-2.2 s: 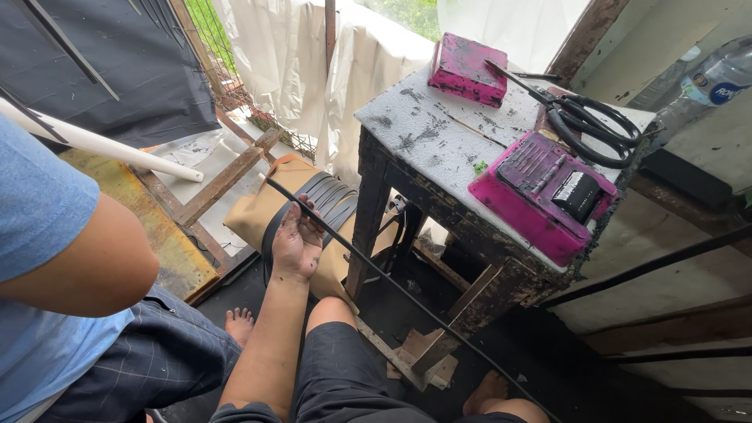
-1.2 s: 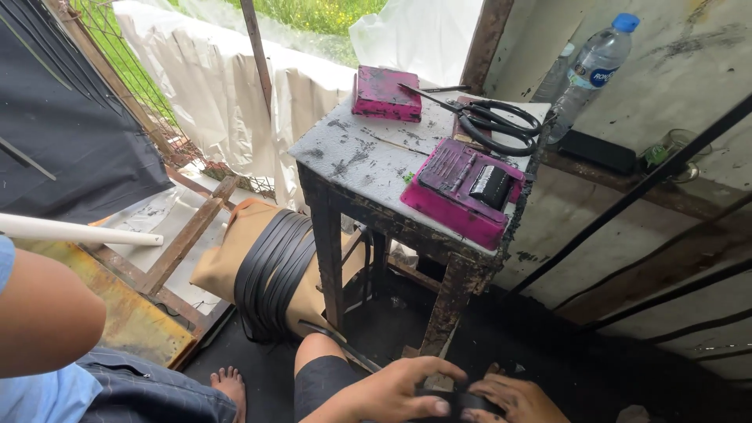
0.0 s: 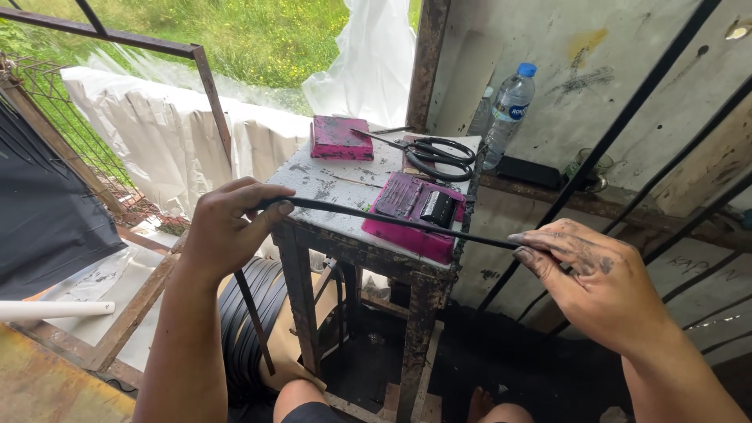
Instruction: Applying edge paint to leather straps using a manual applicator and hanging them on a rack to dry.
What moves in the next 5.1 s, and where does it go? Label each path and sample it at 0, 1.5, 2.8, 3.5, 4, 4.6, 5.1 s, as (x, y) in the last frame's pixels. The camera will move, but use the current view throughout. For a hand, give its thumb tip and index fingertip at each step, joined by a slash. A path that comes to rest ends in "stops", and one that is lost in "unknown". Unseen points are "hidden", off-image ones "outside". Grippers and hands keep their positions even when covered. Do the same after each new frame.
long black leather strap: (394, 220) (395, 163) (370, 180) (298, 179) (288, 166) (272, 180) (233, 364)
short black leather strap piece: hidden hidden outside outside (40, 388) (68, 359) (120, 358)
left hand: (288, 208)/(292, 192) (335, 164)/(341, 151) (350, 169)/(354, 158) (151, 382)/(105, 404) outside (77, 408)/(65, 405) (150, 390)/(145, 383)
right hand: (524, 257)/(518, 244) (467, 164)/(465, 157) (419, 229)/(410, 216) (411, 260)/(399, 247) (411, 240)/(407, 231) (379, 265)/(361, 250) (265, 344)/(235, 341)

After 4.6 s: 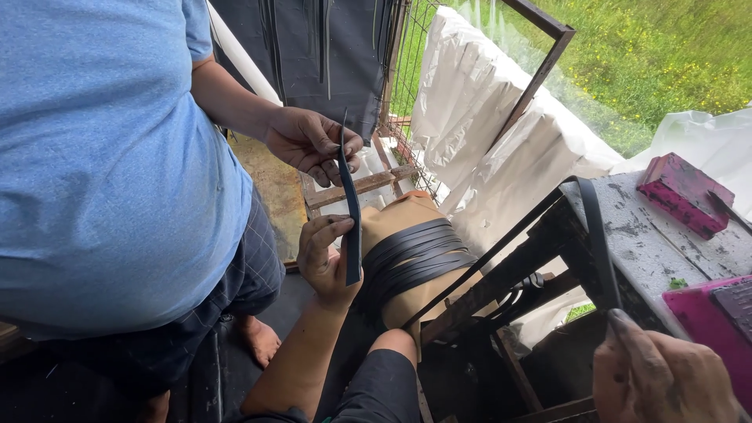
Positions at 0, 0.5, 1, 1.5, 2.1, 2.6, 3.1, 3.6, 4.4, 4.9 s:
long black leather strap: (582, 186) (435, 293) (404, 304) (418, 320) (420, 336) (417, 348) (418, 343) (417, 340) (414, 336) (417, 344)
short black leather strap piece: (351, 197) (365, 220) (366, 243) (364, 276) (379, 279) (380, 278) (380, 275) (376, 271) (373, 266) (364, 251)
left hand: (348, 231)/(348, 224) (373, 256)/(377, 250) (390, 273)/(361, 271) (410, 305)/(409, 295) (417, 316)/(417, 303) (420, 320)/(420, 309) (419, 319)/(420, 308) (416, 316)/(418, 307) (413, 312)/(416, 303) (410, 305)/(412, 286)
right hand: (612, 339)/(617, 312) (465, 302)/(451, 280) (424, 305)/(426, 279) (437, 318)/(443, 298) (443, 333)/(439, 316) (438, 344)/(438, 320) (438, 340)/(436, 319) (436, 337)/(436, 321) (434, 334)/(434, 321) (446, 343)/(458, 323)

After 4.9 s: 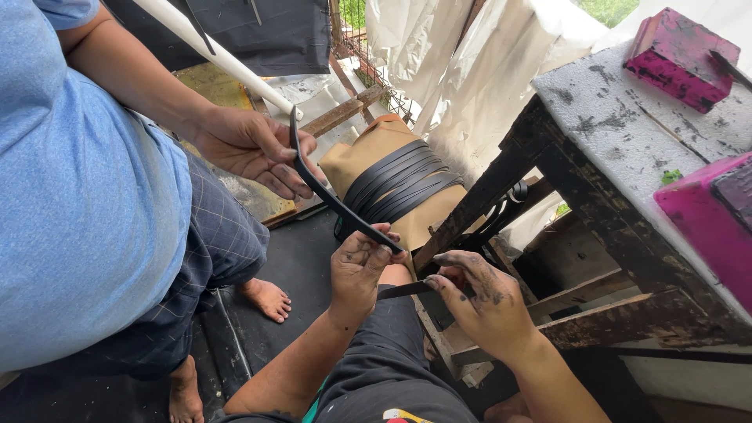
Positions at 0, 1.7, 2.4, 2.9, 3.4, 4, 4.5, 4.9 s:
long black leather strap: (402, 290) (567, 306) (670, 147) (700, 108) (694, 102) (691, 104) (713, 135) outside
short black leather strap piece: (330, 200) (327, 180) stops
left hand: (389, 250)/(389, 228) (500, 295)/(519, 284) (564, 93)/(582, 81) (609, 37)/(618, 29) (604, 32)/(611, 24) (606, 32)/(615, 23) (620, 64)/(628, 54) (655, 93)/(663, 81)
right hand: (433, 283)/(441, 260) (665, 338)/(652, 311) outside outside outside outside outside outside

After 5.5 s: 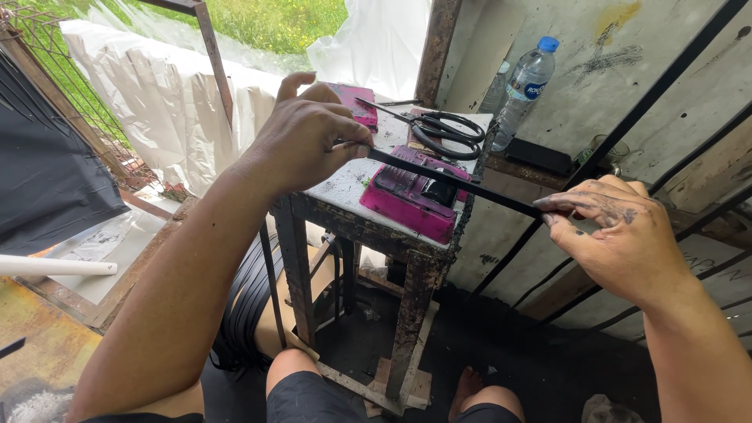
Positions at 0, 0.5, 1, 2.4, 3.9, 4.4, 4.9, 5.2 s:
long black leather strap: (447, 180) (486, 197) (514, 209) (459, 183) (428, 177) (477, 199) (509, 209) (507, 215)
left hand: (370, 153)/(374, 142) (407, 171)/(410, 158) (438, 182)/(441, 169) (446, 182)/(451, 169) (374, 160)/(376, 149) (426, 182)/(430, 169) (453, 182)/(454, 176) (460, 182)/(461, 183)
right hand: (554, 216)/(541, 213) (595, 234)/(582, 229) (625, 247)/(618, 241) (484, 184)/(466, 181) (511, 205)/(485, 198) (574, 235)/(548, 221) (589, 239)/(568, 219) (579, 252)/(560, 245)

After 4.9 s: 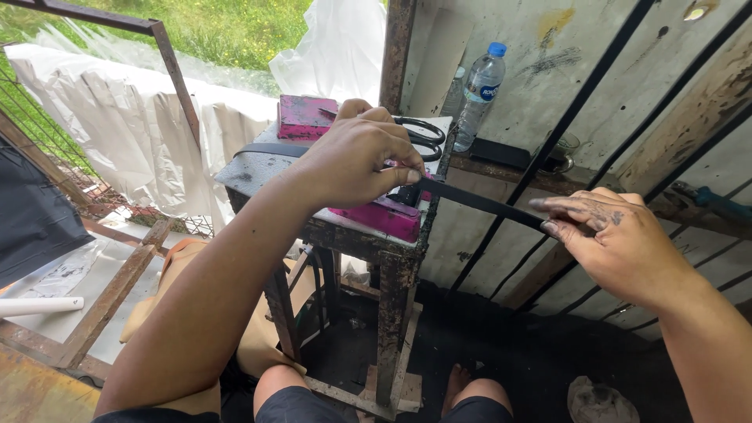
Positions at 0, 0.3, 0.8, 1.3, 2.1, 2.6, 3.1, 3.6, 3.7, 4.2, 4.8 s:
long black leather strap: (476, 201) (475, 207) (472, 204) (442, 194) (375, 163) (397, 175) (447, 193) (471, 200) (475, 200) (459, 194) (389, 170)
left hand: (421, 178)/(422, 173) (427, 178)/(428, 179) (437, 185)/(440, 186) (409, 178)/(414, 179) (329, 150)/(325, 141) (351, 163)/(349, 154) (403, 182)/(404, 168) (422, 174)/(420, 176) (422, 175)/(422, 174) (441, 176)/(440, 175) (324, 153)/(326, 141)
right hand: (551, 223)/(531, 206) (543, 235)/(526, 232) (544, 222)/(500, 216) (478, 201)/(462, 198) (439, 181)/(426, 177) (465, 190)/(447, 191) (524, 212)/(499, 205) (537, 220)/(518, 204) (545, 218)/(519, 208) (487, 195)/(470, 194) (468, 190)/(452, 188)

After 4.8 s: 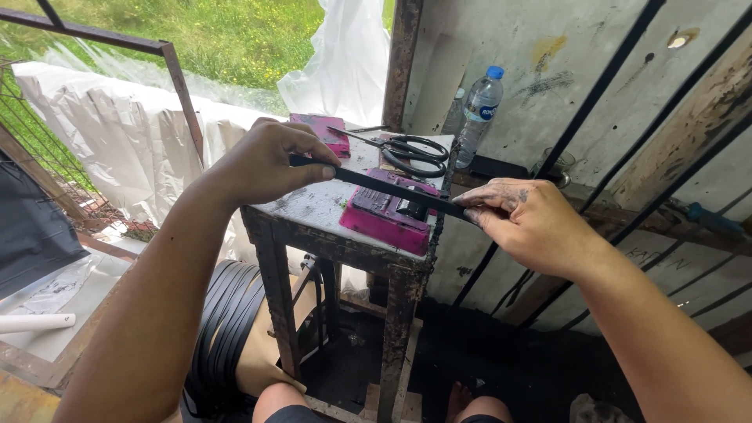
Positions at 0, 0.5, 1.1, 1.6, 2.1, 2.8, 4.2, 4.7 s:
long black leather strap: (397, 190) (376, 186) (413, 200) (454, 213) (480, 219) (479, 222) (391, 186) (416, 196)
left hand: (333, 175)/(335, 162) (319, 167)/(316, 158) (354, 183)/(355, 176) (399, 199)/(401, 187) (424, 201)/(424, 194) (440, 198)/(441, 200) (342, 170)/(339, 161) (367, 181)/(369, 176)
right hand: (473, 210)/(458, 208) (449, 206)/(438, 199) (492, 222)/(470, 214) (539, 235)/(517, 226) (556, 244)/(542, 234) (539, 224)/(507, 228) (453, 203)/(443, 201) (487, 213)/(465, 204)

